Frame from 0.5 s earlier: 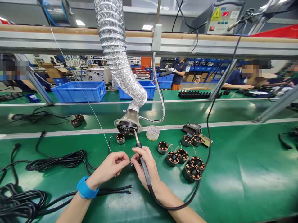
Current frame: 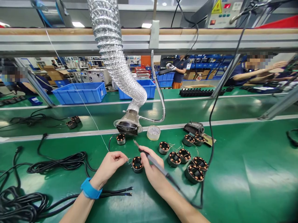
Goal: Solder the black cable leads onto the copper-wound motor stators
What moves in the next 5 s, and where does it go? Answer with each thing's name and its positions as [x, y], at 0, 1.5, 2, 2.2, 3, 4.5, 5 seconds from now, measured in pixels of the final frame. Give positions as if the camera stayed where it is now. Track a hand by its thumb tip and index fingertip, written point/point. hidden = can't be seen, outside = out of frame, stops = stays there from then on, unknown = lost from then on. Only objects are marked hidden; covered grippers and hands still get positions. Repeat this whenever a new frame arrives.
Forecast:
soldering iron with grey handle: [154, 162] [158, 163] [140, 162] [138, 164] [141, 167] [153, 172] [139, 165]
copper-wound motor stator: [137, 164] [137, 164] [131, 164] [132, 164] [134, 164] [136, 164] hidden
right hand: [142, 154]/[138, 149] [144, 156]/[138, 156] [134, 159]/[128, 149] [133, 160]/[126, 152] [133, 161]/[128, 152] [142, 162]/[137, 159] [134, 161]/[128, 151]

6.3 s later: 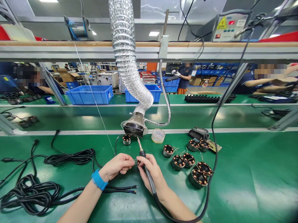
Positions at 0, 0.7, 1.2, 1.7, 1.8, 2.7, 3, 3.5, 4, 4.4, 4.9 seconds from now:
soldering iron with grey handle: [147, 170] [151, 168] [157, 172] [167, 180] [167, 180] [167, 181] [167, 179] [165, 178] [160, 174] stops
copper-wound motor stator: [139, 164] [154, 168] [154, 166] [154, 161] [153, 161] [150, 160] [150, 161] [150, 161] [147, 167] [147, 167] [142, 169]
thin silver solder wire: [97, 108] [103, 106] [103, 106] [104, 106] [104, 106] [104, 107] [104, 107] [104, 108] [99, 107] stops
left hand: [138, 163]/[132, 166] [138, 164]/[133, 168] [138, 163]/[133, 167] [137, 163]/[133, 166] [136, 163]/[133, 166] [137, 165]/[134, 168] [137, 164]/[134, 168] [138, 162]/[134, 166] [137, 160]/[133, 165] [136, 156]/[131, 161] [132, 152]/[129, 158]
right hand: [142, 167]/[136, 158] [143, 169]/[143, 155] [149, 165]/[146, 159] [157, 170]/[150, 172] [157, 171]/[150, 173] [155, 171]/[148, 173] [157, 168]/[150, 170] [156, 166]/[149, 166] [153, 164]/[148, 160] [153, 164]/[148, 160] [156, 163]/[151, 158]

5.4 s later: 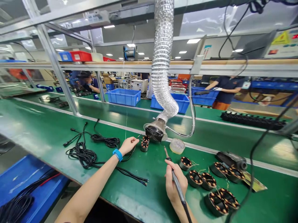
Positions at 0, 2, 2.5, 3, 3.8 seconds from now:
soldering iron with grey handle: [175, 178] hidden [164, 160] [166, 169] [179, 164]
copper-wound motor stator: [144, 146] [136, 116] stops
bundled black power cable: [106, 141] [110, 139] [115, 107] [119, 113] [119, 113]
thin silver solder wire: [127, 115] [127, 115] [127, 115] [127, 115] [133, 112]
left hand: [139, 139]/[136, 142] [113, 139]/[114, 133] [114, 113]/[114, 109] [126, 177]/[128, 171] [150, 150]/[149, 157]

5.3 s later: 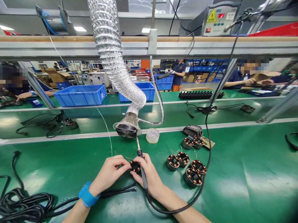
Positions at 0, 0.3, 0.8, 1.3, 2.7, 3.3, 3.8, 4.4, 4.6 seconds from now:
soldering iron with grey handle: [142, 167] [143, 168] [142, 168] [142, 166] [141, 162] [138, 164] [137, 167] [151, 166] [148, 166]
copper-wound motor stator: [136, 167] [136, 166] [135, 167] [135, 167] [132, 168] stops
thin silver solder wire: [98, 110] [98, 110] [98, 110] [98, 110] [82, 111] [79, 113] [81, 114] stops
left hand: [130, 165]/[130, 170] [132, 164]/[130, 172] [130, 161]/[130, 167] [128, 156]/[127, 163] [128, 162]/[127, 165] [126, 163]/[125, 166] [127, 164]/[125, 169] [124, 160]/[121, 164] [124, 158]/[121, 163]
right hand: [135, 173]/[133, 162] [136, 172]/[133, 161] [136, 172]/[133, 161] [136, 172]/[133, 160] [132, 162]/[132, 154] [128, 165]/[128, 157] [129, 163]/[128, 157] [141, 159]/[134, 161] [138, 161]/[131, 163]

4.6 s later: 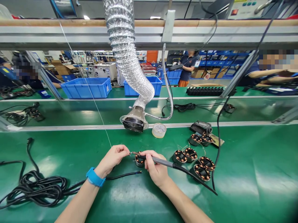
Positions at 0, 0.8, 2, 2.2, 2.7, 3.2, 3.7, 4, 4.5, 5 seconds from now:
soldering iron with grey handle: [157, 160] [159, 160] [141, 160] [142, 161] [164, 165] [160, 168] [164, 166] [163, 166] [141, 160] [142, 163]
copper-wound motor stator: [140, 160] [140, 159] [134, 157] [135, 158] [140, 159] [140, 159] [140, 158] [140, 159] [137, 159] [134, 159]
left hand: [132, 151]/[129, 155] [131, 151]/[129, 155] [134, 154]/[132, 159] [133, 154]/[130, 158] [131, 155]/[129, 158] [132, 155]/[129, 159] [132, 155]/[129, 158] [133, 154]/[130, 158] [134, 153]/[130, 158] [134, 155]/[131, 161]
right hand: [147, 154]/[140, 156] [149, 153]/[142, 155] [137, 157]/[129, 149] [137, 157]/[131, 148] [150, 157]/[144, 158] [148, 160]/[141, 163] [151, 158]/[144, 160] [151, 158]/[144, 160] [136, 156]/[130, 147] [138, 159]/[131, 150]

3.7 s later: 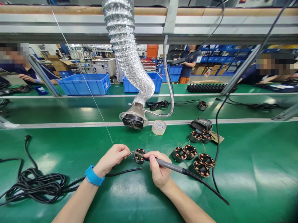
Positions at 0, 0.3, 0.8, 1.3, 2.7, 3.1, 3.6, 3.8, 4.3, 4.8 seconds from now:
soldering iron with grey handle: [164, 164] [163, 163] [141, 157] [142, 160] [164, 170] [166, 170] [151, 158] [147, 158] [151, 158] [163, 169]
right hand: [151, 155]/[144, 157] [151, 155]/[144, 157] [136, 153]/[130, 144] [137, 156]/[131, 148] [151, 159]/[145, 162] [153, 159]/[146, 162] [146, 150]/[142, 144] [143, 150]/[138, 143] [146, 150]/[142, 145] [150, 161]/[144, 164]

